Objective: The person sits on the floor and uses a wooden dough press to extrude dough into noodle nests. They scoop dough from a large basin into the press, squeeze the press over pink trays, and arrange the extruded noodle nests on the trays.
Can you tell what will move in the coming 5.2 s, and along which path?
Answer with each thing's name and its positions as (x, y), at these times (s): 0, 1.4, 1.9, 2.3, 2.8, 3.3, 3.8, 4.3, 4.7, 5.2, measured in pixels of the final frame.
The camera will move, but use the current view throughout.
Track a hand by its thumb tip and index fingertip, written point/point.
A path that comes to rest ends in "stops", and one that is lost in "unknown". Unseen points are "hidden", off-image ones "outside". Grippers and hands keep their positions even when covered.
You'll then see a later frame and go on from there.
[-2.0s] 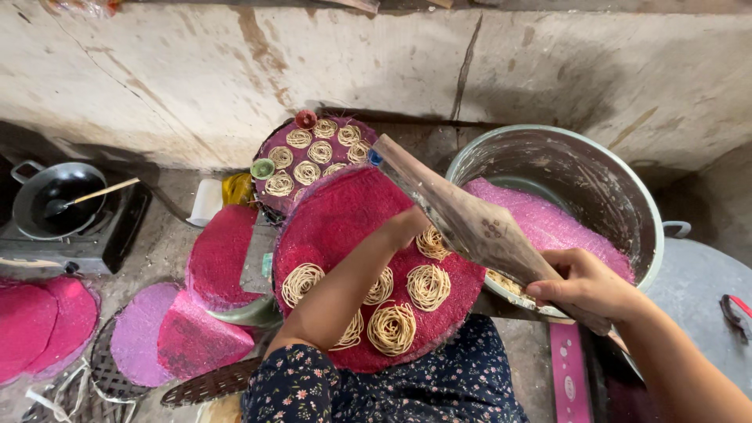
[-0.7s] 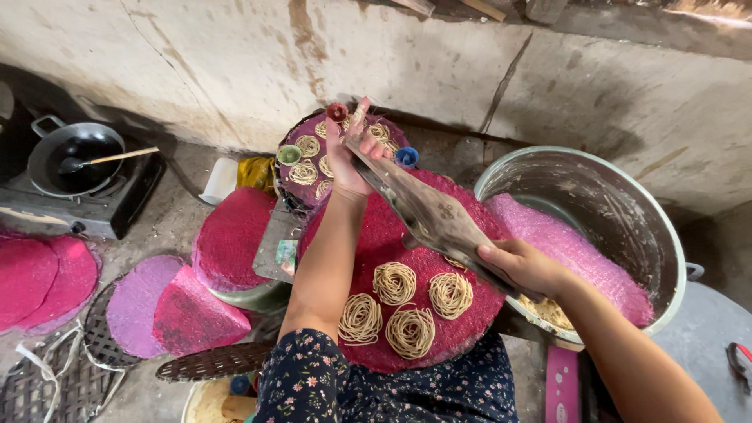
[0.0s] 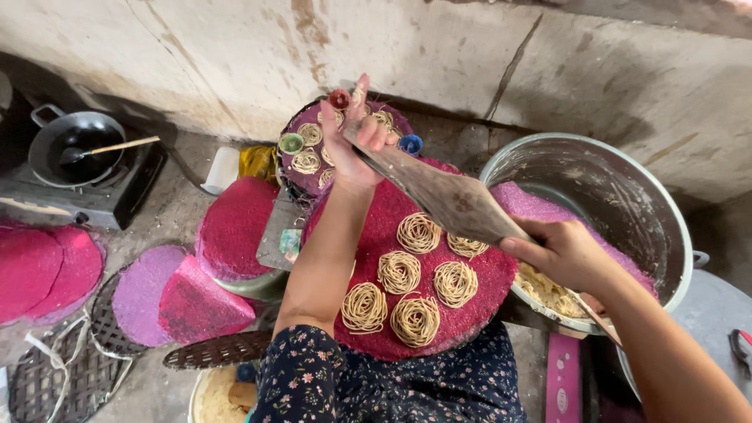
wooden press plunger with crossbar handle: (462, 202) (468, 183) (409, 189) (409, 184) (420, 209) (394, 196) (402, 187) (443, 166) (534, 203) (712, 281)
wooden press base with metal barrel: hidden (444, 204) (392, 207) hidden hidden hidden hidden (420, 177) (503, 204) (663, 265)
left hand: (318, 106)/(366, 79) (367, 112)/(403, 109) (281, 111)/(317, 83) (261, 108)/(303, 78) (278, 124)/(325, 105) (270, 127)/(316, 101) (369, 165)/(373, 181) (367, 200)/(362, 222) (340, 237)/(353, 243) (551, 315)/(550, 269)
right hand: (503, 246)/(509, 224) (514, 234)/(494, 235) (449, 214)/(450, 226) (461, 217)/(467, 212) (470, 241)/(479, 230) (433, 231)/(444, 221) (440, 221)/(446, 215) (473, 208)/(465, 211) (556, 265)/(534, 266) (696, 369)/(653, 356)

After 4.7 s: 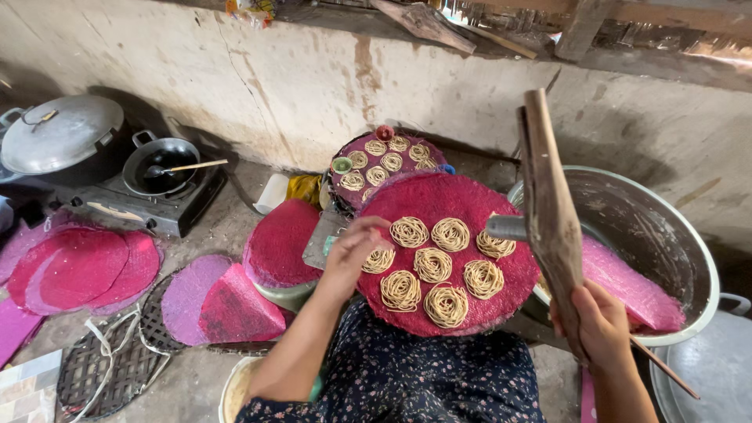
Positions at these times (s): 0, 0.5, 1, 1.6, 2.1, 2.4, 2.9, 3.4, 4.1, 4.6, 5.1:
wooden press plunger with crossbar handle: (557, 229) (741, 312) (575, 335) (667, 408) (659, 337) (514, 275) (487, 325) (483, 306) (514, 306) (491, 310) (532, 316)
wooden press base with metal barrel: (526, 229) (689, 295) (553, 339) (506, 339) (470, 317) (394, 268) (401, 287) (441, 271) (486, 269) (477, 259) (525, 271)
long wooden dough spatula: (640, 348) (640, 348) (640, 348) (640, 348) (640, 348) (640, 348) (619, 337) (622, 345) (579, 337) (635, 327) (669, 294)
left hand: (376, 241)/(387, 249) (573, 332)/(571, 285) (553, 342)/(544, 330) (513, 351)/(505, 331) (493, 326)/(506, 300) (434, 290)/(428, 249) (428, 316)/(430, 273) (460, 298)/(464, 277) (499, 302)/(506, 277) (472, 233)/(494, 248) (525, 286)/(533, 266)
right hand: (579, 288)/(558, 290) (733, 405)/(686, 393) (598, 347)/(623, 308) (674, 374)/(709, 331) outside (568, 317)/(575, 283) (590, 333)/(596, 331) (607, 336)/(601, 329) (567, 329)/(557, 321) (616, 332)/(619, 321) (659, 309)/(639, 281)

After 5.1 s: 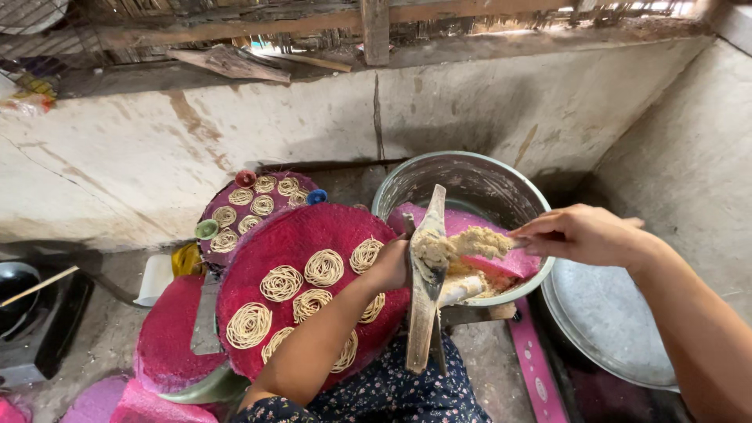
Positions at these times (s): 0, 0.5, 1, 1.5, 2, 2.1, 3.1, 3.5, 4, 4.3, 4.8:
wooden press plunger with crossbar handle: (447, 296) (434, 308) (450, 292) (454, 290) (455, 277) (460, 279) (462, 280) (456, 278) (446, 291) (443, 290) (426, 294)
wooden press base with metal barrel: (427, 258) (423, 263) (426, 253) (428, 257) (425, 240) (431, 236) (432, 241) (425, 241) (420, 244) (421, 240) (358, 229)
long wooden dough spatula: (529, 237) (528, 213) (515, 229) (518, 210) (536, 224) (518, 230) (512, 262) (497, 270) (499, 278) (500, 265) (507, 282)
left hand: (431, 272)/(431, 251) (424, 272)/(425, 252) (416, 253)/(414, 252) (429, 260)/(423, 254) (425, 244)/(420, 239) (430, 241)/(424, 236) (436, 248)/(428, 247) (430, 241)/(421, 236) (424, 239)/(422, 237) (438, 249)/(442, 235) (381, 255)/(396, 226)
right hand: (527, 252)/(506, 234) (510, 233)/(496, 212) (477, 245)/(469, 238) (486, 232)/(483, 225) (525, 229)/(527, 213) (518, 236)/(523, 224) (506, 264)/(518, 263) (499, 272)/(504, 269) (494, 276)/(505, 274) (493, 265)/(503, 265) (483, 266)/(477, 257)

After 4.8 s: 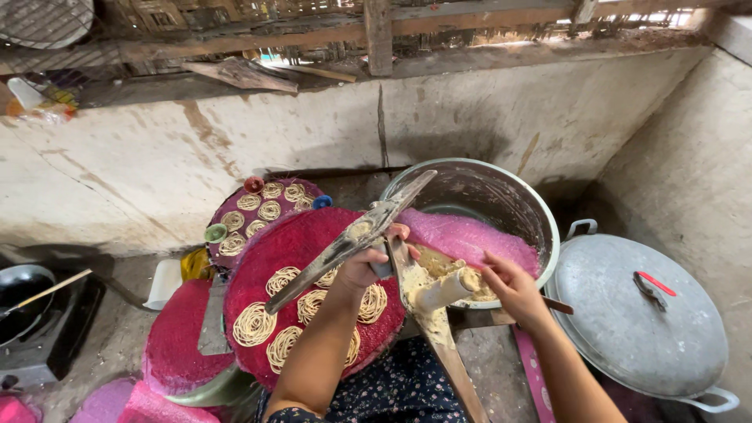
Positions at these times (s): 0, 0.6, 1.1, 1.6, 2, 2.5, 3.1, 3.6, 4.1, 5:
wooden press plunger with crossbar handle: (428, 297) (480, 280) (421, 290) (325, 326) (282, 326) (284, 332) (290, 336) (291, 332) (274, 350) outside
wooden press base with metal barrel: (361, 233) (375, 305) (374, 295) (359, 329) (323, 339) (323, 347) (329, 351) (329, 351) (313, 357) outside
left hand: (383, 259)/(398, 230) (394, 316)/(386, 248) (393, 310)/(375, 257) (377, 346)/(366, 302) (343, 350)/(352, 285) (335, 354)/(349, 293) (331, 357)/(341, 298) (336, 365)/(350, 304) (344, 345)/(296, 261) outside/(217, 373)
right hand: (485, 272)/(479, 263) (494, 301)/(474, 255) (425, 348)/(432, 284) (410, 308)/(404, 272) (354, 348)/(352, 323) (360, 351)/(360, 339) (354, 348)/(355, 350) (355, 355)/(357, 346) (364, 343)/(366, 344) (518, 330)/(518, 311)

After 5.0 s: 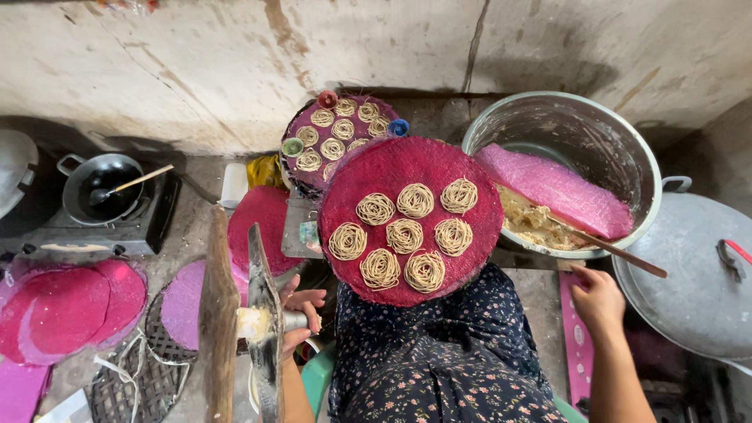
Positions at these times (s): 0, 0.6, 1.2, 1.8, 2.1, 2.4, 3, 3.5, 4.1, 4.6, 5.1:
wooden press plunger with crossbar handle: (220, 320) (245, 327) (278, 276) (267, 288) (284, 283) (281, 286) (535, 234) (558, 234) (535, 234) (522, 239) (533, 267)
wooden press base with metal barrel: (267, 322) (286, 325) (315, 282) (305, 296) (321, 293) (317, 294) (489, 240) (518, 255) (507, 249) (488, 244) (496, 267)
round crimson mesh tray with noodle nests: (410, 221) (413, 220) (408, 231) (414, 244) (421, 239) (421, 231) stops
left hand: (311, 333)/(297, 276) (322, 334)/(317, 286) (350, 302)/(348, 251) (362, 302)/(359, 259) (358, 307)/(355, 268) (348, 308)/(344, 273) (484, 257)/(495, 206) (450, 137)/(489, 118) (414, 135)/(464, 116) (395, 130)/(447, 110) (455, 173)/(495, 186)
right hand: (569, 277)/(573, 260) (495, 213)/(488, 222) (486, 264)/(473, 268) (495, 275)/(491, 284) (483, 292)/(476, 297) (475, 295)/(466, 297) (577, 317)/(512, 281) (619, 286)/(561, 290) (587, 290)/(571, 292) (574, 303)/(560, 277) (586, 337)/(565, 310)

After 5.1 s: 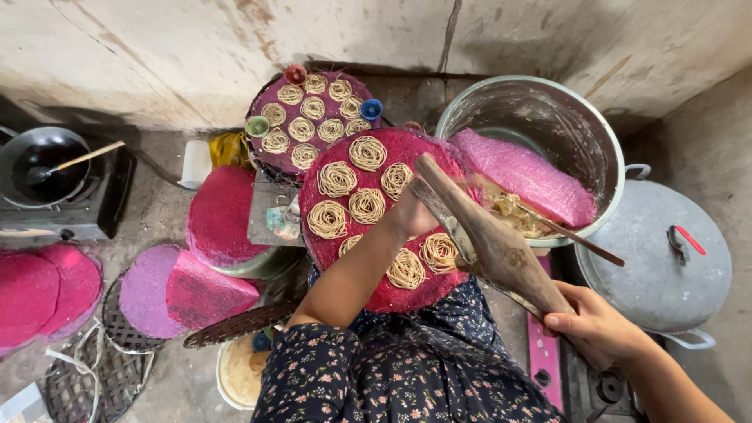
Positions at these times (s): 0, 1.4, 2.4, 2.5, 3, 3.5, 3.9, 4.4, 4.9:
wooden press plunger with crossbar handle: (503, 253) (469, 186) (454, 194) (457, 204) (472, 202) (487, 172) (463, 151) (452, 149) (441, 151)
wooden press base with metal barrel: (468, 253) (449, 202) (429, 199) (432, 197) (448, 191) (463, 185) (445, 170) (438, 164) hidden
left hand: (431, 158)/(469, 172) (367, 89)/(409, 69) (343, 93)/(385, 72) (351, 101)/(393, 84) (450, 198)/(456, 201) (402, 97)/(436, 96) (363, 62)/(404, 38) (348, 62)/(390, 36) (332, 62)/(374, 37)
right hand: (550, 320)/(531, 293) (506, 226)/(498, 238) (493, 245)/(493, 231) (499, 253)/(499, 243) (511, 253)/(506, 252) (521, 220)/(506, 224) (500, 180)/(493, 199) (498, 185)/(495, 194) (485, 190)/(485, 184)

